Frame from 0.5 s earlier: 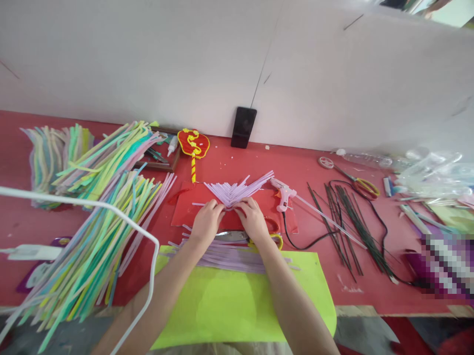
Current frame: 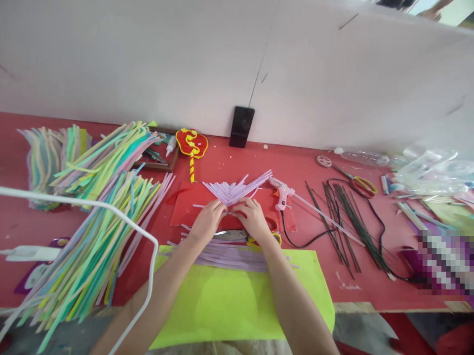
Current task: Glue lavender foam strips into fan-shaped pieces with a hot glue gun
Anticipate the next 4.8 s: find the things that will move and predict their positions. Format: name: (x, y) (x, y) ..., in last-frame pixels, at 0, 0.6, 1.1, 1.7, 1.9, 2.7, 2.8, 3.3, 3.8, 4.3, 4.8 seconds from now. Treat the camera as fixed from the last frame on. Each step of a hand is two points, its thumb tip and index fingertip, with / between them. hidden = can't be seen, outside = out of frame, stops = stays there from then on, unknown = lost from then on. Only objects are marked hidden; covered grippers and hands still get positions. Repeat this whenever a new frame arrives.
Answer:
single lavender strip: (228, 210) (229, 210) (229, 216) (231, 216) (231, 214) (231, 213) (233, 217) (240, 233) (241, 235) (230, 209) (234, 212)
left hand: (225, 212)/(227, 214) (232, 209)/(229, 209) (233, 219)/(229, 218) (231, 215)/(229, 215) (230, 213)/(228, 213) (232, 210)/(226, 220) (234, 213)/(228, 223) (241, 230)/(231, 237) (241, 232)/(230, 239) (229, 207)/(222, 219) (231, 208)/(233, 211)
right hand: (234, 212)/(231, 211) (237, 210)/(232, 212) (236, 214)/(229, 216) (252, 203)/(261, 187) (256, 198)/(251, 192) (255, 198)/(239, 205) (252, 199)/(240, 203) (243, 203)/(240, 203) (250, 199)/(244, 199) (243, 208)/(238, 199) (243, 203)/(243, 211)

